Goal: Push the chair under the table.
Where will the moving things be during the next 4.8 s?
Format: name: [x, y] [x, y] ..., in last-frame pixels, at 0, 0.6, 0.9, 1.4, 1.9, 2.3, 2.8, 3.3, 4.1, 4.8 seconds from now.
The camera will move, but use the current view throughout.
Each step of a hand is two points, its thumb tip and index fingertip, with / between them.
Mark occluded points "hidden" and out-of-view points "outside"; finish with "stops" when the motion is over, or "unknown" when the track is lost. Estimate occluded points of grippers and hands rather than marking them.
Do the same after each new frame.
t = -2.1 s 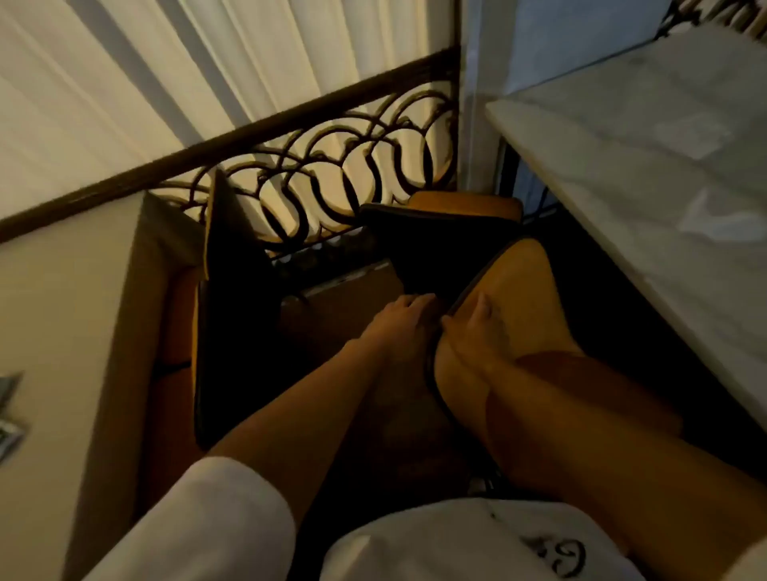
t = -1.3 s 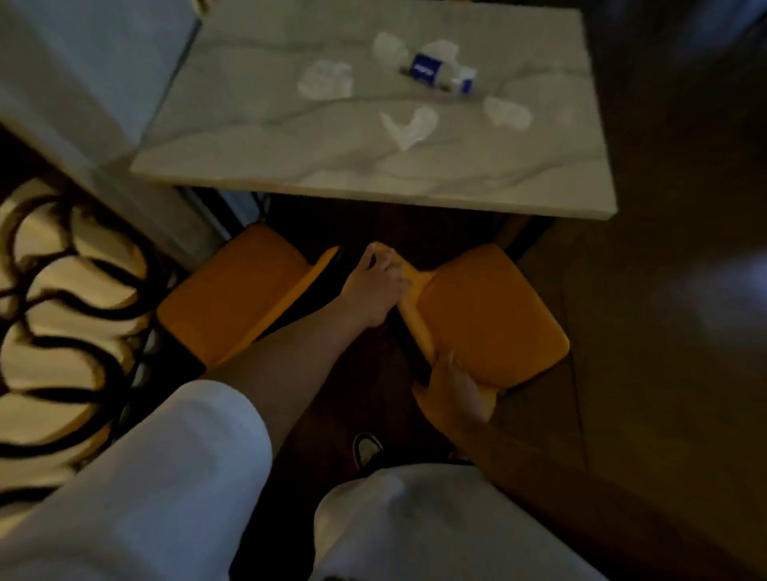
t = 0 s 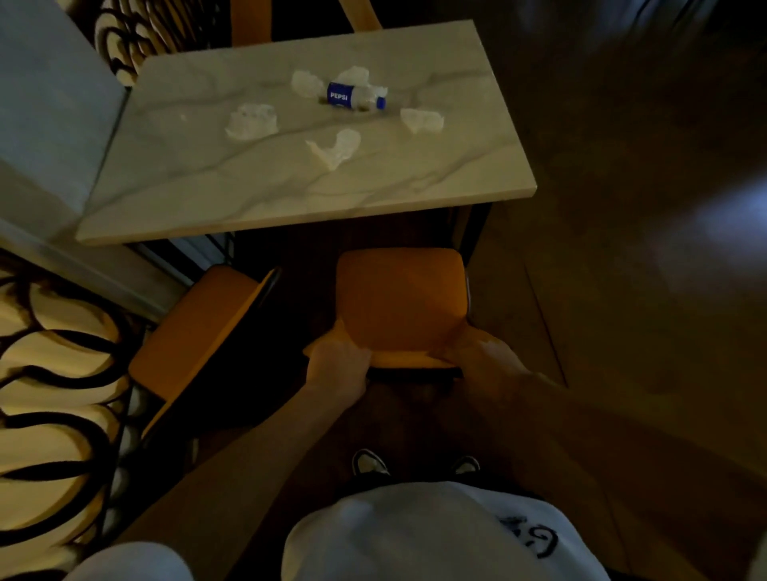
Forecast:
orange chair with black back: [401, 321] [414, 281] [407, 259] [410, 240] [424, 231] [421, 225] [419, 228] [448, 210] [394, 230] [394, 230]
orange chair with black back: [210, 341] [210, 341] [210, 341] [210, 341] [210, 341] [210, 341] [210, 341] [210, 341] [223, 344] [232, 349]
left hand: [368, 372]/[363, 359] [394, 322]/[402, 296] [391, 284]/[400, 259] [389, 244]/[400, 223] [386, 222]/[396, 203] [383, 217]/[393, 199] [384, 219]/[392, 203] [351, 238]/[322, 207] [205, 409]/[177, 389] [200, 412]/[195, 386]
right hand: [453, 371]/[432, 351] [489, 301]/[461, 287] [479, 268]/[457, 253] [475, 228]/[452, 216] [464, 210]/[450, 193] [464, 199]/[446, 186] [461, 204]/[448, 190] [404, 220]/[387, 187] [255, 345]/[220, 324] [262, 332]/[249, 339]

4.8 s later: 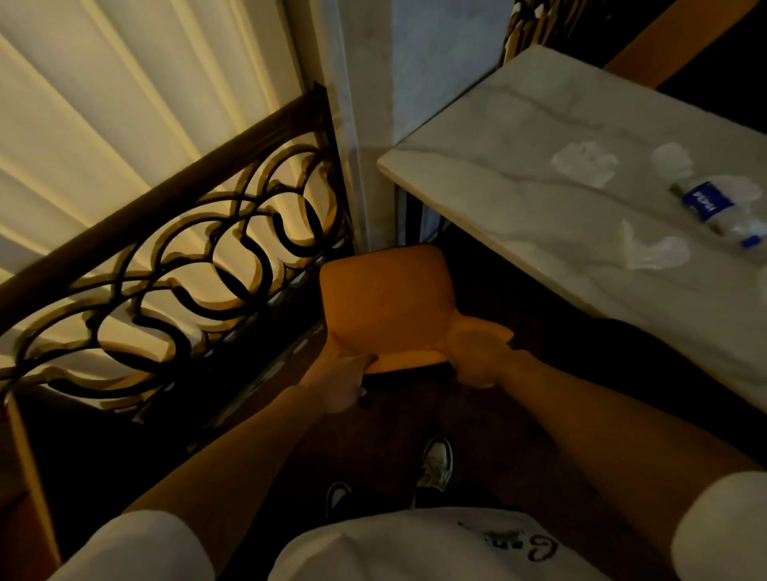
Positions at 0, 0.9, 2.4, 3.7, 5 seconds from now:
orange chair with black back: [393, 321] [432, 332] [437, 263] [449, 228] [441, 219]
left hand: [366, 390]/[376, 362] [358, 366]/[390, 346] [384, 235]/[406, 235] [416, 207]/[441, 201] [496, 312]/[517, 299]
right hand: [458, 372]/[441, 365] [450, 395]/[445, 382] [430, 273]/[436, 250] [469, 235]/[470, 218] [518, 340]/[545, 335]

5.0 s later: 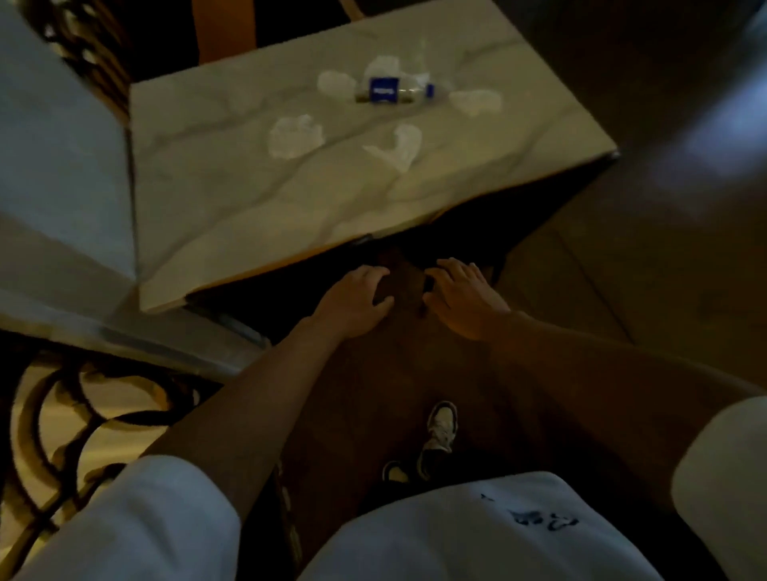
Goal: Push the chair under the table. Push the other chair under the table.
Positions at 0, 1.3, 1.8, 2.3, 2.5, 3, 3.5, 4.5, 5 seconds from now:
left hand: [400, 297]/[395, 272] [690, 115]/[671, 110] [639, 25]/[616, 32] outside outside outside outside outside outside
right hand: [433, 294]/[435, 269] [731, 122]/[730, 118] [666, 10]/[659, 16] outside outside outside outside outside outside

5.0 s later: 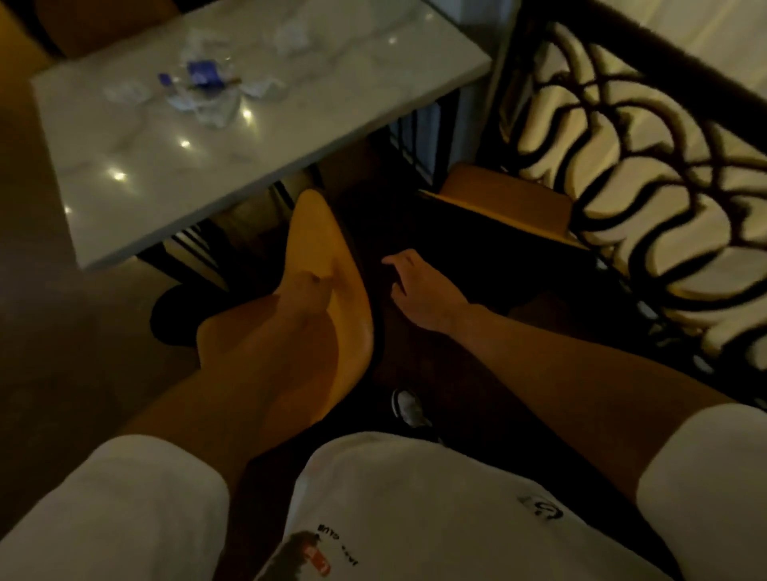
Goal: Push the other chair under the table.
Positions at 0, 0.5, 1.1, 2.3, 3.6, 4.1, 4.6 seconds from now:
orange chair with black back: [306, 335] [306, 335] [299, 335] [325, 324] [307, 331] [295, 336] [287, 309]
left hand: [334, 276]/[324, 281] [328, 244]/[327, 255] [388, 271]/[327, 267] [390, 351]/[376, 301] [292, 423]/[292, 382] [244, 432]/[251, 401] [237, 389]/[240, 363]
right hand: [392, 282]/[382, 257] [350, 231]/[316, 215] [338, 224]/[320, 237] [411, 270]/[415, 271] [372, 353]/[350, 340] [340, 378]/[328, 360] [328, 338]/[309, 317]

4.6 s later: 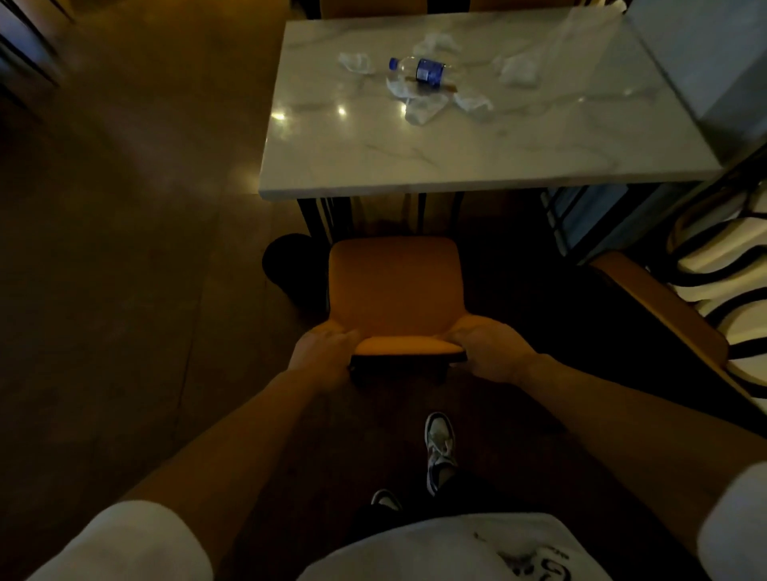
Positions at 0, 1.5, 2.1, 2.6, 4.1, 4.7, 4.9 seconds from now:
orange chair with black back: [399, 305] [395, 241] [387, 229] [386, 222] [386, 208] stops
left hand: [348, 362]/[360, 340] [352, 258]/[368, 233] [346, 226]/[360, 204] [341, 203]/[357, 180] [346, 205]/[354, 175] [581, 238]/[594, 208] [644, 297]/[665, 269]
right hand: [448, 360]/[436, 331] [435, 251]/[421, 227] [424, 224]/[413, 203] [419, 203]/[408, 185] [417, 203]/[420, 176] [629, 256]/[658, 239] [684, 315]/[699, 323]

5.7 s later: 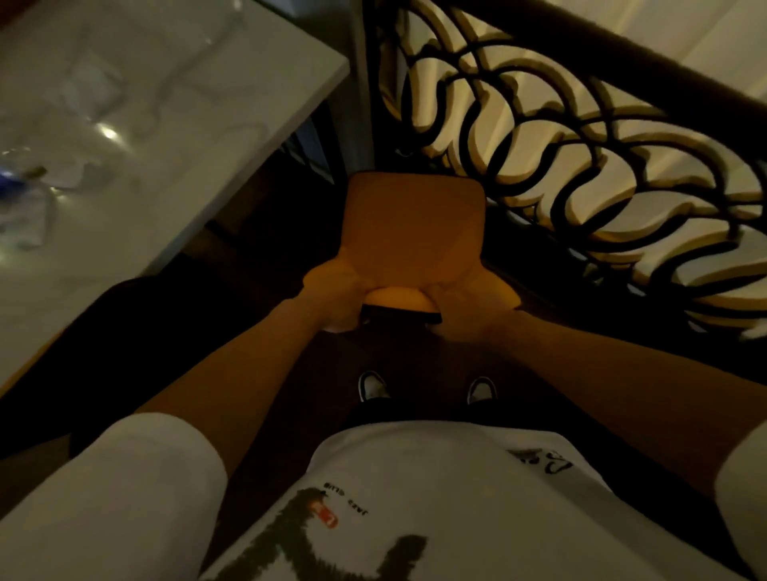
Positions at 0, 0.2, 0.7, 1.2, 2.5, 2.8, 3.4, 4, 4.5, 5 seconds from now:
orange chair with black back: [410, 254] [418, 256] [381, 290] [335, 276] [325, 238] [309, 219] [296, 206] [301, 208] [297, 204] [283, 195]
left hand: [369, 319]/[376, 292] [372, 326]/[374, 310] [373, 379]/[369, 366] [369, 348]/[349, 328] [356, 281]/[338, 264] [328, 254]/[309, 235] [288, 225]/[267, 206] [289, 233]/[262, 220] [273, 225]/[257, 213] [255, 214]/[239, 203]
right hand: [423, 322]/[423, 289] [428, 332]/[432, 299] [436, 348]/[424, 324] [413, 298]/[407, 285] [407, 220]/[390, 214] [377, 197]/[357, 191] [335, 171]/[312, 157] [342, 185]/[322, 154] [327, 180]/[317, 158] [308, 166]/[303, 144]

